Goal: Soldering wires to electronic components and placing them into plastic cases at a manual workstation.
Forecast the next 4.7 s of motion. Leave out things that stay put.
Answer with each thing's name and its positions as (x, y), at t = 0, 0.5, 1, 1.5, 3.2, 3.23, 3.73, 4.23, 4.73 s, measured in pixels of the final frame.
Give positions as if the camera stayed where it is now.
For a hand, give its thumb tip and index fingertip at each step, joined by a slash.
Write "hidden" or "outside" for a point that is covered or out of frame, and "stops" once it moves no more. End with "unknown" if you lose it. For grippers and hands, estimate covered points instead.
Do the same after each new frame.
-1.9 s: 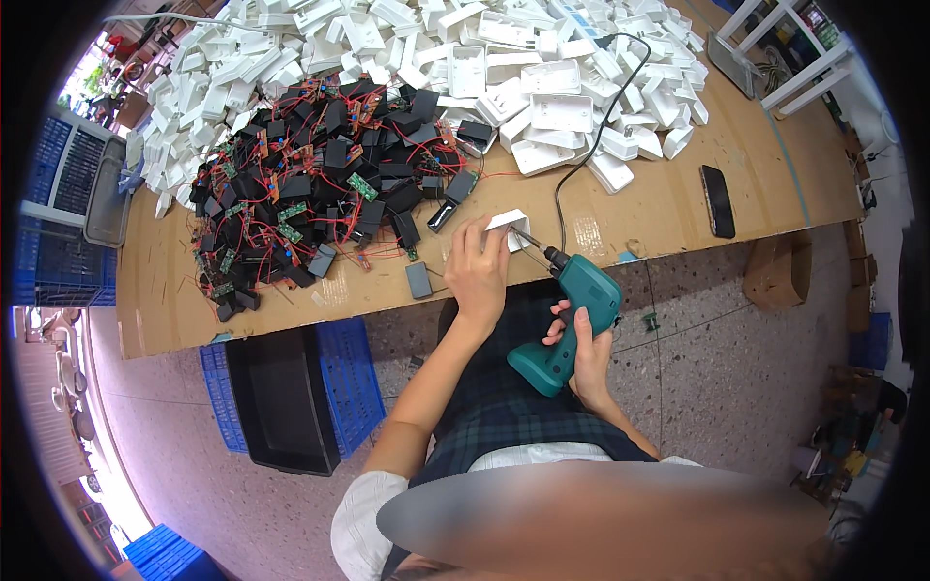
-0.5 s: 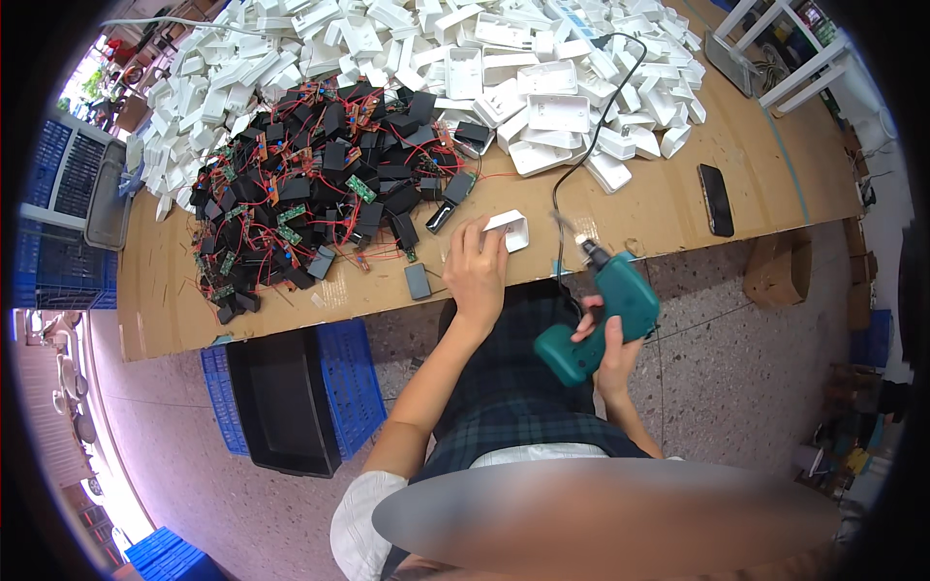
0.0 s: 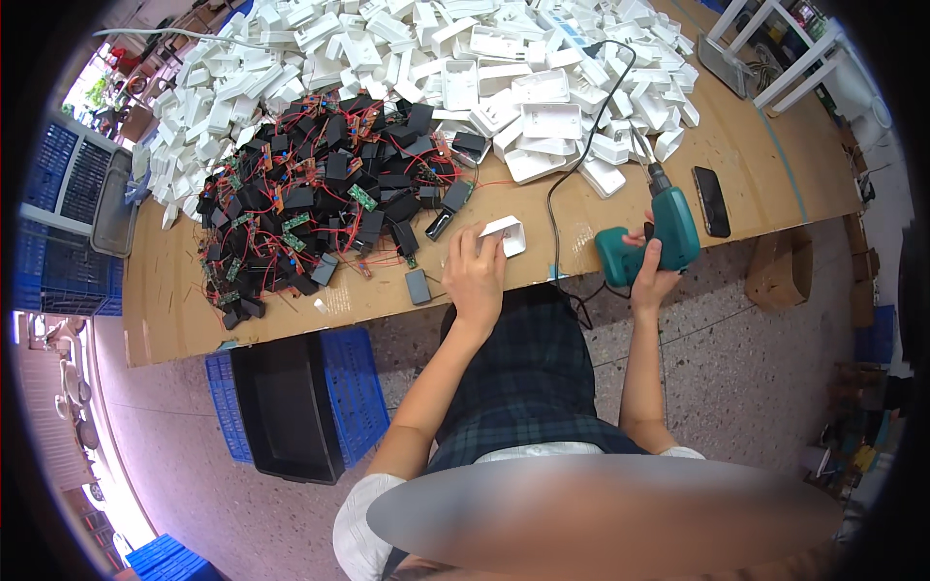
teal soldering gun: (666, 232) (661, 207) (672, 212) (672, 212) (672, 213) (672, 213) (665, 224) stops
white plastic case: (503, 238) (488, 241) (304, 405) (349, 434) stops
left hand: (496, 248)/(493, 238) (488, 270)/(467, 231) (317, 408)/(304, 399) (357, 395)/(345, 393) (588, 163)/(584, 152) (593, 158)/(588, 148) (603, 154)/(595, 151) (591, 161)/(583, 157) (590, 166)/(583, 158)
right hand: (654, 236)/(653, 212) (640, 222)/(652, 210) (579, 294)/(606, 266) (560, 314)/(567, 284) (670, 215)/(644, 207) (671, 217)/(642, 209) (662, 225)/(629, 221) (650, 229)/(625, 227) (646, 234)/(628, 230)

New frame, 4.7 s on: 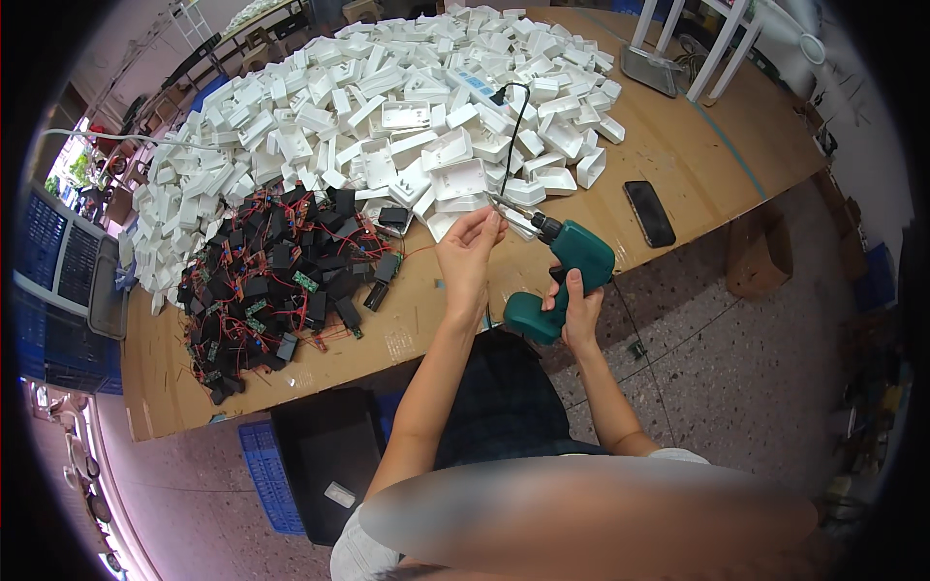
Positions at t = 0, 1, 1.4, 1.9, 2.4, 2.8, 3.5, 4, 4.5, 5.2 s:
teal soldering gun: (577, 260) (575, 261) (580, 259) (577, 253) (583, 242) (610, 218) stops
white plastic case: (459, 180) (459, 180) (459, 180) (459, 180) (459, 180) (459, 180) (459, 180) (456, 173) (442, 281) (454, 295)
left hand: (496, 215)/(493, 208) (537, 235)/(532, 242) (537, 233)/(532, 230) (558, 225)/(526, 212) (553, 234)/(529, 207) (371, 273)/(358, 257) (401, 516)/(450, 496) (419, 536)/(445, 517) (401, 493)/(424, 478) (319, 202)/(326, 192)
right hand: (571, 266)/(555, 266) (567, 267)/(551, 265) (564, 265)/(559, 269) (560, 256)/(560, 258) (573, 246)/(568, 253) (600, 229)/(598, 232) (462, 172)/(458, 152) (467, 177)/(447, 154) (470, 282)/(461, 258) (458, 296)/(446, 265)

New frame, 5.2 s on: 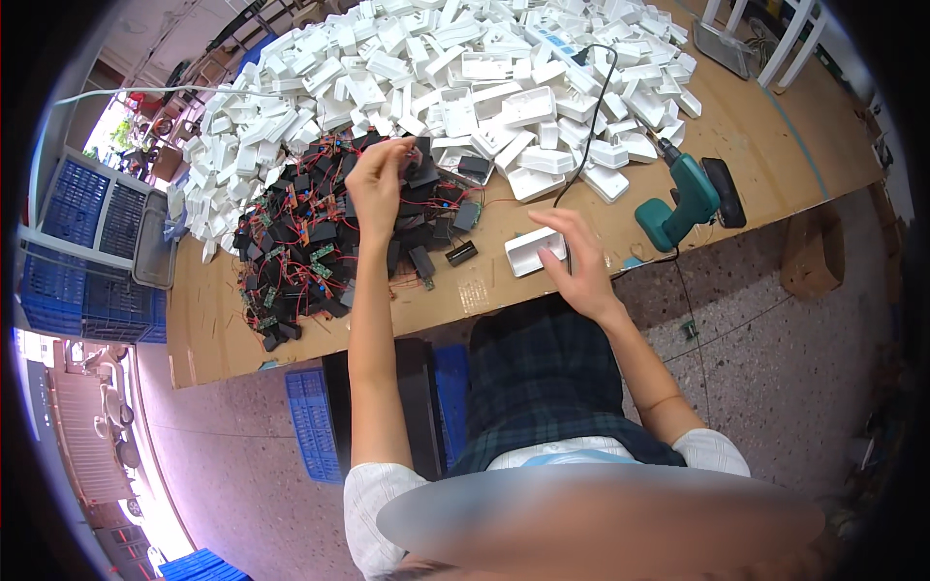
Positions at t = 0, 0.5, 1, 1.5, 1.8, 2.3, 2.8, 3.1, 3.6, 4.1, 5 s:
teal soldering gun: (690, 195) (690, 195) (690, 195) (690, 195) (690, 195) (690, 195) (690, 195) (690, 195) (690, 195) (688, 194) (635, 308)
gray wired electronic component: (413, 167) (365, 261) (436, 315) (434, 318) (435, 317) (489, 295) (492, 293) (432, 318) stops
left hand: (399, 146)/(407, 137) (314, 230)/(317, 238) (505, 272)/(504, 267) (524, 284)/(524, 281) (520, 282)/(519, 278) (452, 306)/(468, 292) (478, 328)/(494, 322) (511, 306)/(514, 297) (534, 286)/(534, 279) (545, 276)/(542, 271) (540, 260)/(537, 254)
right hand: (542, 251)/(534, 218) (587, 480)/(561, 450) (530, 301)/(534, 281) (548, 275)/(546, 274) (554, 280)/(551, 274) (547, 287)/(544, 281) (525, 334)/(525, 318) (527, 310)/(534, 296) (573, 276)/(578, 272) (663, 208)/(677, 198) (625, 324)/(616, 311)

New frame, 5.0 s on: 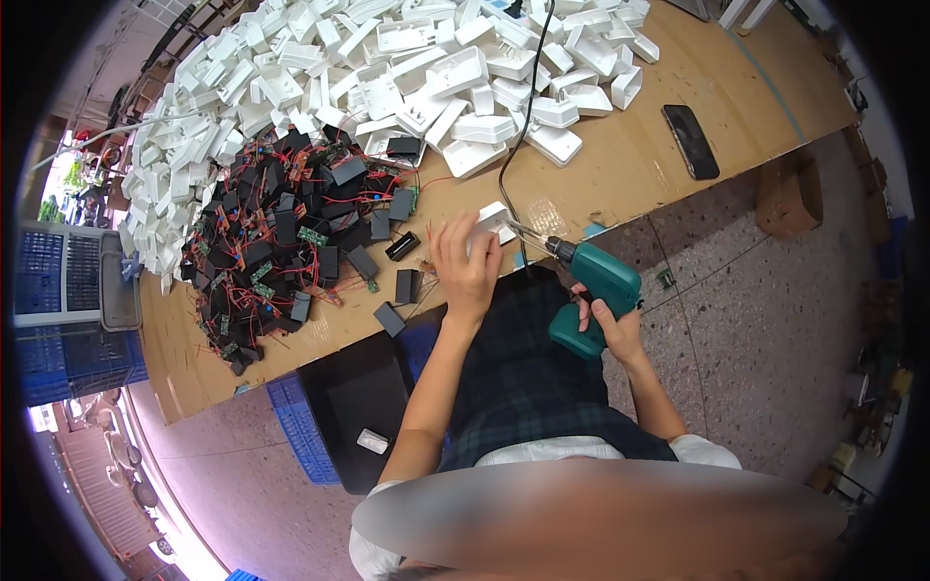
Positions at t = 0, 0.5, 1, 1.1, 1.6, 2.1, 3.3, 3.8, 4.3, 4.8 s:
teal soldering gun: (600, 288) (610, 288) (613, 286) (616, 284) (617, 283) (586, 283) (579, 279) (578, 281) (585, 293) (614, 299)
right hand: (593, 298)/(582, 283) (605, 299)/(591, 280) (605, 298)/(594, 276) (608, 296)/(595, 274) (610, 295)/(595, 276) (580, 293)/(568, 279) (574, 283)/(562, 283) (572, 286)/(558, 286) (581, 304)/(570, 285) (608, 309)/(598, 283)

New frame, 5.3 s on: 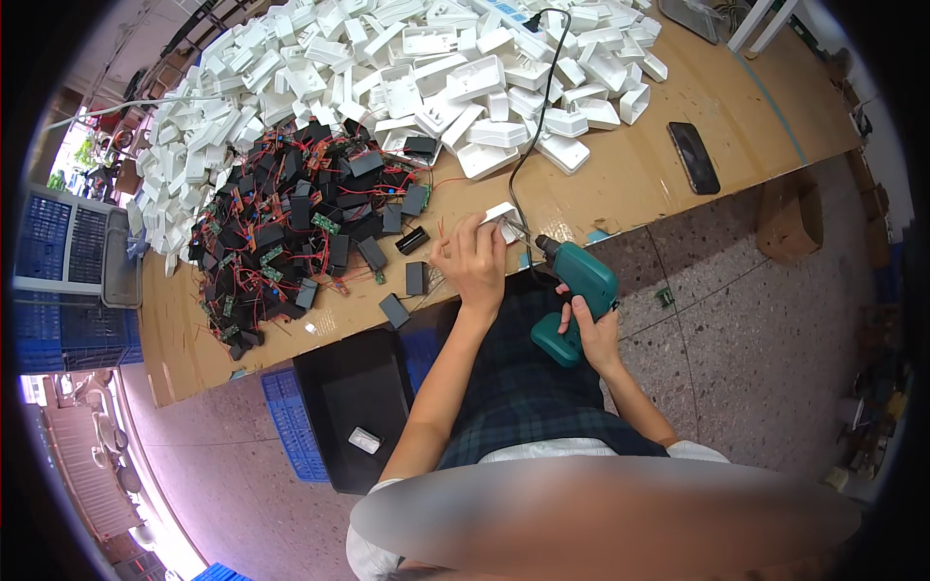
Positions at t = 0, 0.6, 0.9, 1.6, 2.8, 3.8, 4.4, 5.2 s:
teal soldering gun: (581, 285) (579, 282) (581, 282) (575, 287) (619, 295) (581, 287) stops
left hand: (494, 231)/(491, 227) (494, 231)/(491, 227) (494, 230)/(491, 226) (495, 231)/(491, 226) (507, 245)/(503, 241) (498, 240)/(493, 236) stops
right hand: (573, 297)/(564, 284) (572, 289)/(561, 281) (573, 291)/(562, 287) (564, 297)/(558, 282) (610, 307)/(601, 283) (572, 299)/(565, 286) (570, 297)/(561, 295) (570, 297)/(561, 300)

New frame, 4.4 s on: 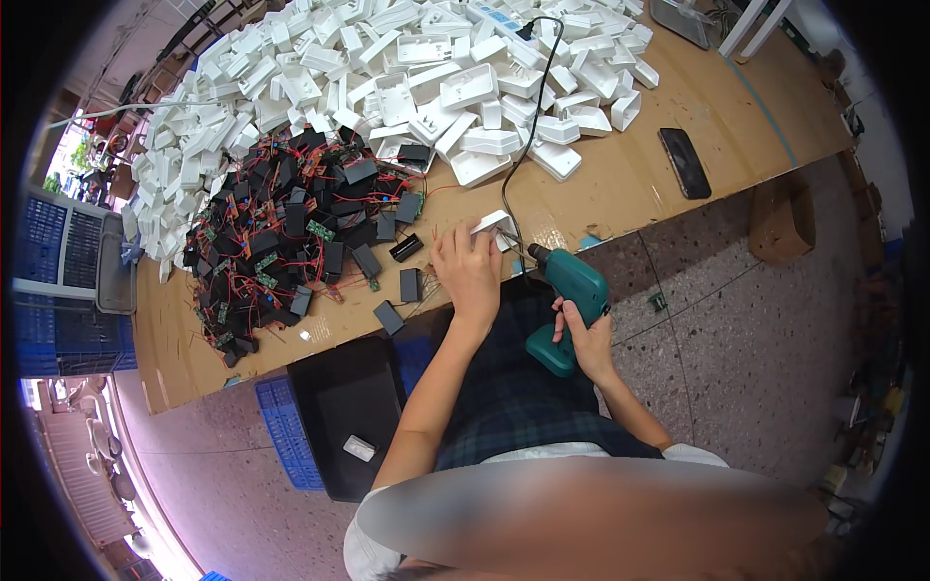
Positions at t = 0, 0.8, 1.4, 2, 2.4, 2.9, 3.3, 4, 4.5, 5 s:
teal soldering gun: (574, 292) (574, 295) (572, 299) (602, 294) (577, 292) (575, 292) (575, 293) (626, 290) (646, 274) (647, 261)
white plastic case: (491, 232) (493, 232) (492, 232) (493, 233) (492, 232) (492, 232) (492, 233) (493, 232) (492, 234) (456, 326)
left hand: (491, 245)/(487, 240) (492, 244)/(488, 238) (491, 245)/(488, 241) (491, 244)/(489, 240) (491, 243)/(488, 239) (491, 243)/(488, 240) (491, 245)/(488, 241) (491, 243)/(487, 239) (503, 252)/(490, 224) (452, 360)/(443, 311)
right hand: (564, 303)/(555, 301) (564, 303)/(555, 306) (563, 309)/(556, 296) (596, 306)/(586, 288) (570, 301)/(560, 293) (568, 299)/(558, 297) (566, 301)/(557, 295) (616, 301)/(607, 278) (636, 285)/(628, 259) (636, 268)/(628, 245)

